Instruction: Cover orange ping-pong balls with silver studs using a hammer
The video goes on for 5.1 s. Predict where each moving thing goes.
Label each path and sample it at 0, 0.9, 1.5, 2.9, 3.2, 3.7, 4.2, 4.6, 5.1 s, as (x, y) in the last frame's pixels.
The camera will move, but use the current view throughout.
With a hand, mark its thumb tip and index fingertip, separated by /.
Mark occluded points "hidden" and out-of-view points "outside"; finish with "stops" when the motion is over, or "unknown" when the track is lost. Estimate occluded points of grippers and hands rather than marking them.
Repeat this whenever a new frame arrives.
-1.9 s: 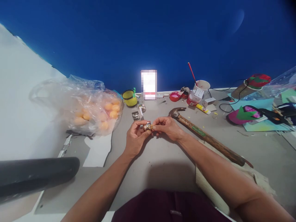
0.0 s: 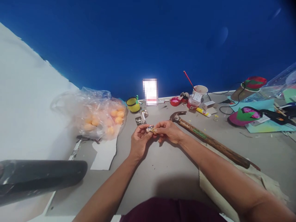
claw hammer with wooden handle: (206, 139) (206, 139) (206, 139) (190, 125) (189, 126) (188, 122) (192, 127) (192, 126) (189, 122)
left hand: (154, 132)/(149, 126) (154, 132)/(150, 126) (152, 131)/(152, 126) (156, 135)/(153, 127) (157, 135)/(155, 128) (158, 135)/(154, 129) (159, 136)/(157, 132) (159, 135)/(156, 130) (158, 137)/(154, 127)
right hand: (153, 131)/(154, 132) (152, 134)/(155, 131) (154, 132)/(155, 131) (166, 121)/(166, 120) (165, 123)/(166, 121) (168, 121)/(170, 119) (169, 123)/(168, 122) (169, 123)/(168, 122) (171, 120)/(171, 117)

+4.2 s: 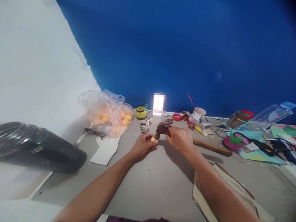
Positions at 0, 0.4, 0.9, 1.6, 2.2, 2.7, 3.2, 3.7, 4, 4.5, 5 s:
claw hammer with wooden handle: (191, 139) (191, 138) (188, 135) (189, 135) (193, 137) (192, 135) (191, 139) (194, 141) (190, 141) (196, 141) (199, 143)
left hand: (160, 141)/(158, 138) (160, 140)/(158, 137) (159, 142)/(156, 133) (157, 144)/(157, 135) (160, 146)/(158, 139) (160, 145)/(158, 139) (160, 145)/(159, 137) (160, 146)/(160, 140) (160, 148)/(159, 137) (160, 147)/(158, 138) (159, 143)/(157, 134)
right hand: (170, 132)/(169, 131) (171, 132)/(170, 131) (173, 130)/(173, 128) (174, 128)/(176, 129) (170, 133)/(170, 132) (174, 130)/(175, 130) (173, 132)/(173, 132) (171, 134)/(172, 135) (171, 134)/(172, 133) (172, 134)/(172, 134) (178, 132)/(178, 131)

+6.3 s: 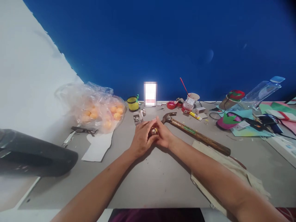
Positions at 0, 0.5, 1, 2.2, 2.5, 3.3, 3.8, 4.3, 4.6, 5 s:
orange ping-pong ball with silver studs: (154, 131) hidden hidden (146, 127) (145, 128) (146, 131) (147, 129) (147, 130) stops
claw hammer with wooden handle: (193, 133) (193, 133) (193, 133) (186, 125) (181, 123) (176, 131) (175, 122) (173, 127) (177, 123) (174, 127)
left hand: (158, 136)/(156, 123) (145, 121)/(160, 126) (157, 128)/(159, 124) (150, 131)/(147, 122) (149, 132)/(149, 123) (152, 135)/(152, 130) (154, 133)/(151, 127) (153, 134)/(150, 127) (156, 134)/(151, 130) (152, 134)/(150, 132)
right hand: (155, 116)/(146, 126) (140, 134)/(136, 124) (134, 141)/(133, 129) (168, 120)/(169, 119) (163, 116)/(165, 110) (159, 124)/(160, 122) (161, 115)/(164, 110) (159, 121)/(160, 115) (161, 116)/(164, 113) (159, 120)/(160, 117)

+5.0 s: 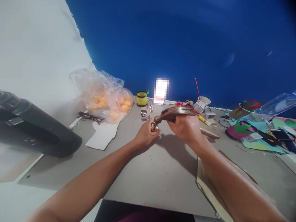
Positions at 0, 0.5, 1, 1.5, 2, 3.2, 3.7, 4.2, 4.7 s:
claw hammer with wooden handle: (190, 123) (193, 125) (192, 121) (195, 127) (195, 121) (192, 122) (196, 125) (192, 120) (188, 126)
left hand: (159, 131)/(157, 128) (161, 132)/(157, 130) (160, 131)/(160, 125) (159, 132)/(160, 127) (156, 130)/(157, 122) (162, 131)/(160, 121) stops
right hand: (169, 117)/(170, 114) (169, 119)/(171, 118) (171, 115)/(174, 112) (171, 119)/(174, 119) (172, 114)/(175, 111) (172, 115)/(174, 113) (172, 118)/(173, 118) (171, 115)/(173, 112) (169, 120)/(171, 120)

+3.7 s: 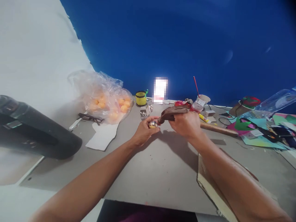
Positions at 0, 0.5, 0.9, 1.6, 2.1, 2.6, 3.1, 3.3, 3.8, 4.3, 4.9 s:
claw hammer with wooden handle: (195, 123) (191, 119) (187, 125) (197, 132) (200, 134) stops
right hand: (171, 116)/(173, 116) (170, 113)/(172, 110) (168, 119)/(170, 119) (171, 119)/(173, 117) (155, 124)/(152, 120) (150, 129)/(148, 119) (150, 127)/(151, 121) (150, 128)/(152, 124) (150, 133)/(152, 125) (151, 134)/(152, 127) (150, 134)/(152, 128)

